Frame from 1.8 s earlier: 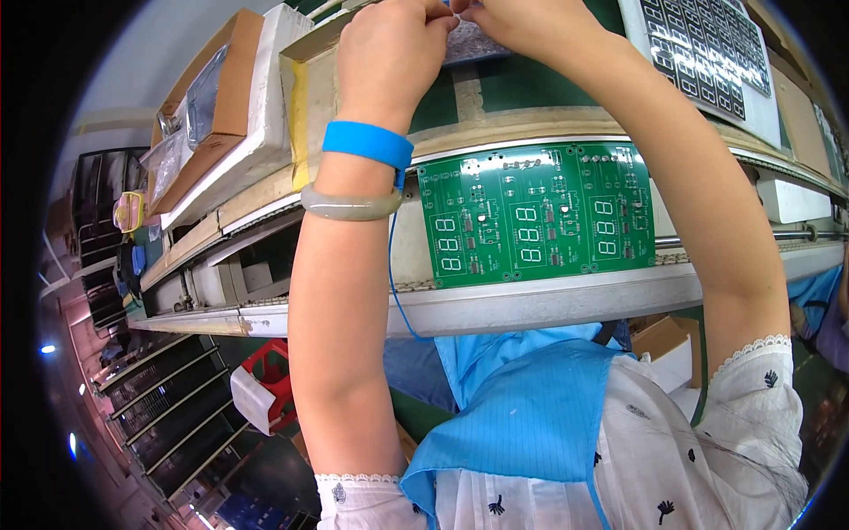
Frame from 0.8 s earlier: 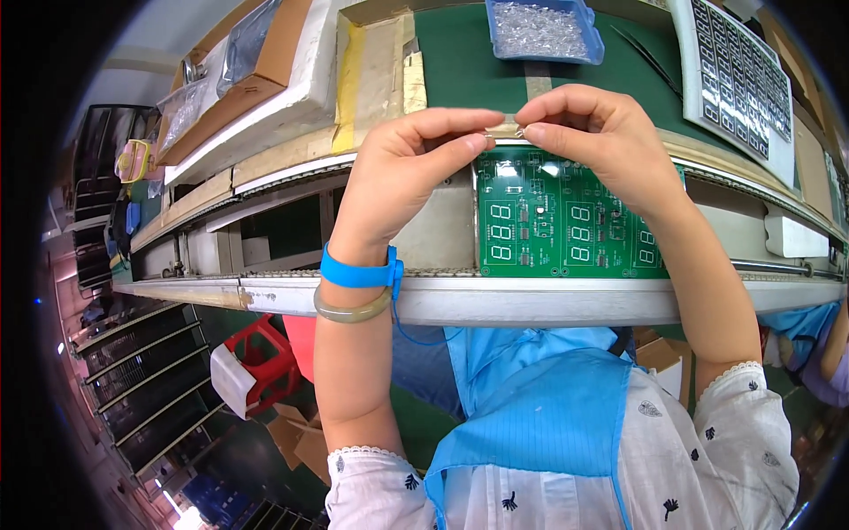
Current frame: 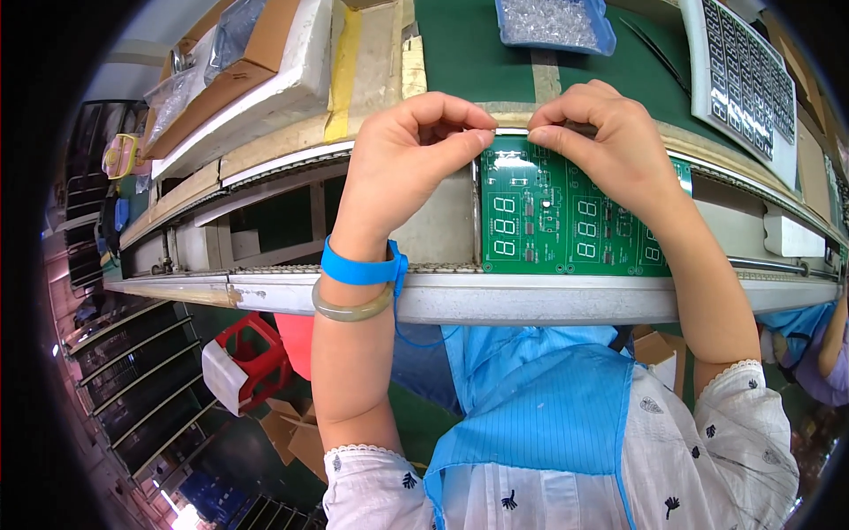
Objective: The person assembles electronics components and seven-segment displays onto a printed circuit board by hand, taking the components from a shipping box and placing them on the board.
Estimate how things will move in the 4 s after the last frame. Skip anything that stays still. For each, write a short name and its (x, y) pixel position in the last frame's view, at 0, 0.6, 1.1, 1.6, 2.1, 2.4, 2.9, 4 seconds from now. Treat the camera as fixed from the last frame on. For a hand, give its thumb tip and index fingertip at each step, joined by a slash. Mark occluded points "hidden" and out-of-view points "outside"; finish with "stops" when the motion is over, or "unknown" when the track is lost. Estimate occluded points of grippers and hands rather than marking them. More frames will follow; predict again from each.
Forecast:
small clear LED: (528, 134) (524, 146) (516, 149) hidden hidden hidden hidden hidden
left hand: (486, 135)/(488, 123) (484, 138)/(488, 125) (486, 140)/(489, 124) (497, 147)/(501, 134) (502, 152)/(514, 140) (498, 150)/(520, 128) (503, 148)/(518, 136) (530, 124)/(526, 114)
right hand: (540, 133)/(541, 125) (534, 144)/(538, 137) (530, 143)/(538, 135) (536, 126)/(549, 114) (551, 115)/(563, 107) (551, 115)/(562, 109) (552, 117)/(561, 117) (578, 23)/(578, 18)

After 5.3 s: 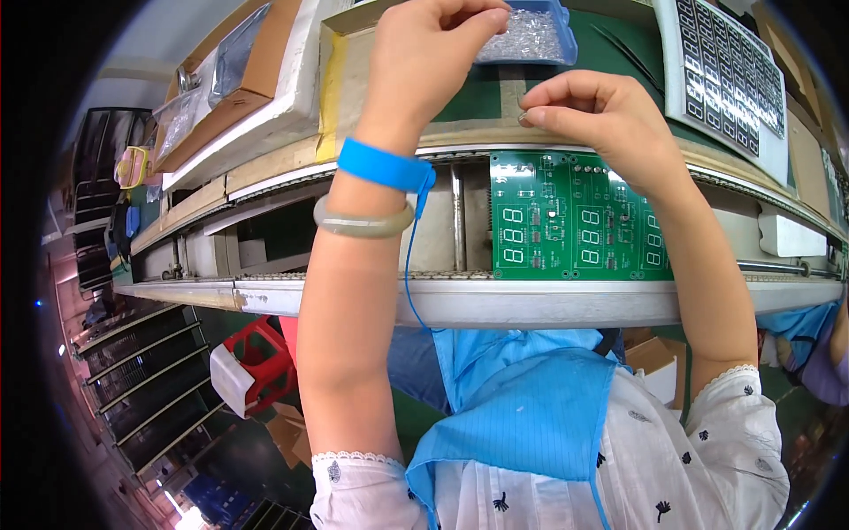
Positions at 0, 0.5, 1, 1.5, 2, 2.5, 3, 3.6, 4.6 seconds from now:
left hand: (492, 16)/(494, 16) (462, 120)/(469, 104) (471, 145)/(474, 131) (475, 148)/(477, 131) (478, 154)/(480, 142) (481, 165)/(491, 154) (492, 165)/(506, 152) (491, 168)/(504, 153) (487, 35)/(485, 24)
right hand: (533, 114)/(525, 107) (517, 135)/(515, 129) (526, 158)/(516, 146) (529, 163)/(516, 150) (527, 161)/(517, 151) (536, 139)/(535, 116) (546, 138)/(542, 116) (552, 132)/(547, 112) (529, 26)/(526, 26)

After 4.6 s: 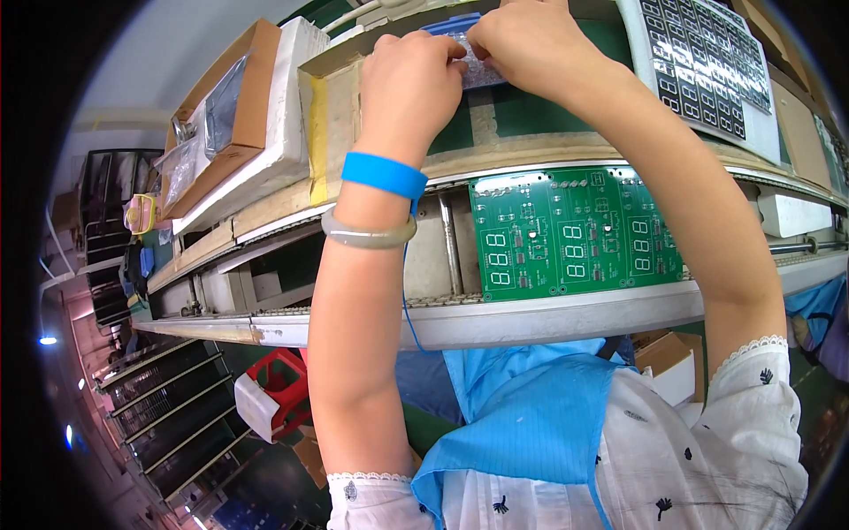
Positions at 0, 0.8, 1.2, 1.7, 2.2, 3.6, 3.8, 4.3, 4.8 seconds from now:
small clear LED: hidden (519, 100) (500, 154) (490, 188) (491, 205) hidden hidden hidden hidden
left hand: (457, 61)/(454, 49) (468, 47)/(468, 47) (448, 176)/(458, 152) (447, 197)/(448, 181) (449, 201)/(451, 192) (451, 191)/(449, 180) (452, 191)/(449, 178) (475, 207)/(471, 194) (482, 214)/(477, 205)
right hand: (497, 44)/(495, 44) (532, 100)/(515, 83) (509, 156)/(497, 145) (501, 189)/(497, 173) (504, 202)/(501, 193) (505, 191)/(500, 186) (503, 192)/(500, 185) (517, 163)/(517, 155) (533, 155)/(534, 147)

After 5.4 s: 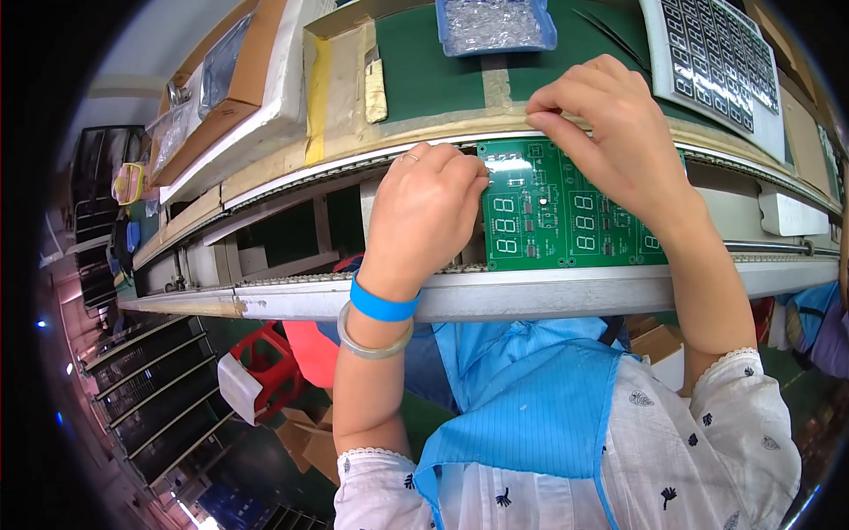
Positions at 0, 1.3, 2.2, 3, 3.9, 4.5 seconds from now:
small clear LED: hidden hidden hidden (612, 111) (591, 154) (590, 162)
left hand: (477, 180)/(476, 173) (497, 187)/(492, 182) (479, 88)/(472, 84) (495, 22)/(486, 19) (538, 134)/(542, 113) (542, 139)/(545, 129)
right hand: (544, 120)/(545, 110) (509, 23)/(516, 25) (503, 15)/(507, 21) (623, 112)/(609, 99) (611, 162)/(600, 144) (609, 165)/(606, 158)

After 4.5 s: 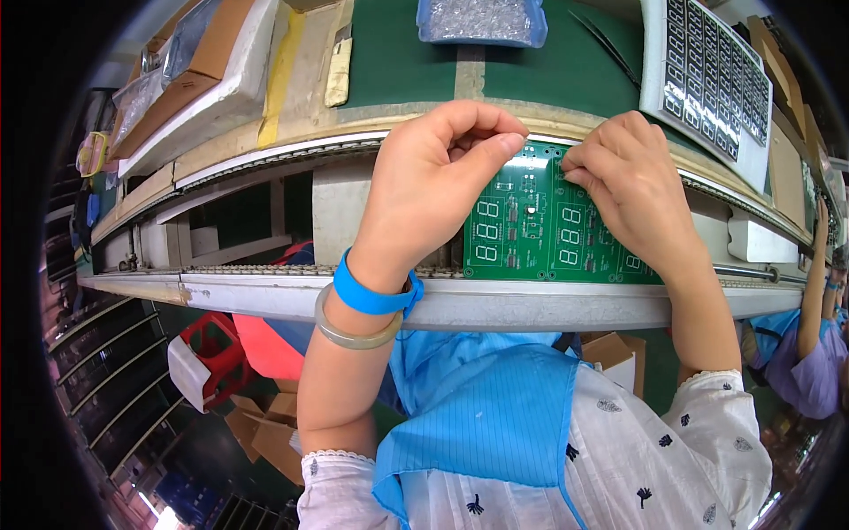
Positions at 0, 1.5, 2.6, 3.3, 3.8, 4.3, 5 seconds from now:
green printed circuit board: (573, 213) (573, 213) (573, 213) (573, 213) (573, 213) (564, 216) (517, 213)
left hand: (514, 140)/(518, 130) (530, 166)/(534, 156) (539, 197)/(550, 184) (549, 202)/(563, 190) (552, 197)/(563, 190) (546, 195)/(547, 190) (474, 184)/(472, 172)
right hand: (581, 175)/(579, 168) (595, 153)/(602, 146) unknown

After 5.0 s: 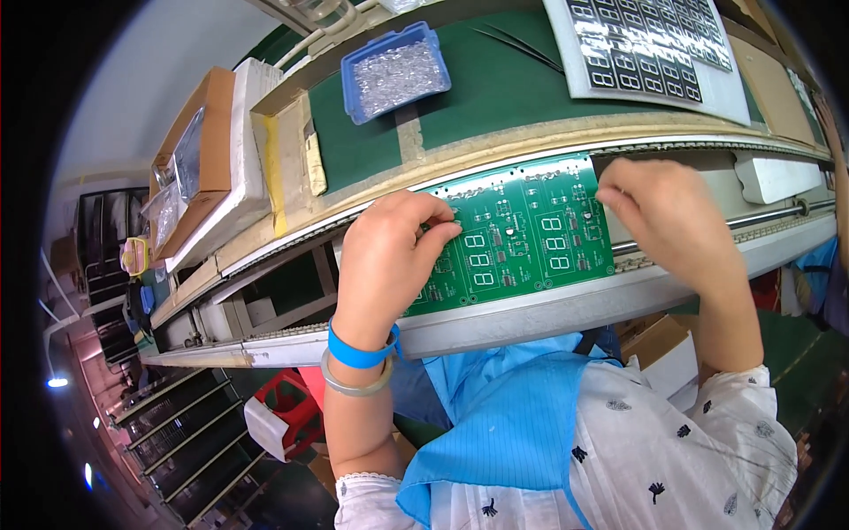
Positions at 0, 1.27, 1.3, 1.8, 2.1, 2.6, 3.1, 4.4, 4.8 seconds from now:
left hand: (443, 227)/(438, 217) (383, 69)/(382, 60) (380, 68)/(380, 60) (383, 75)/(383, 63) (422, 113)/(420, 100) (451, 180)/(445, 176) (443, 180)/(434, 179) (487, 201)/(492, 185) (489, 211)/(498, 182)
right hand: (605, 195)/(616, 191) (407, 56)/(418, 53) (407, 57)/(420, 54) (404, 58)/(409, 56) (408, 50)/(411, 46) (465, 69)/(463, 61) (540, 110)/(527, 94) (555, 179)/(549, 169) (555, 180)/(550, 169)

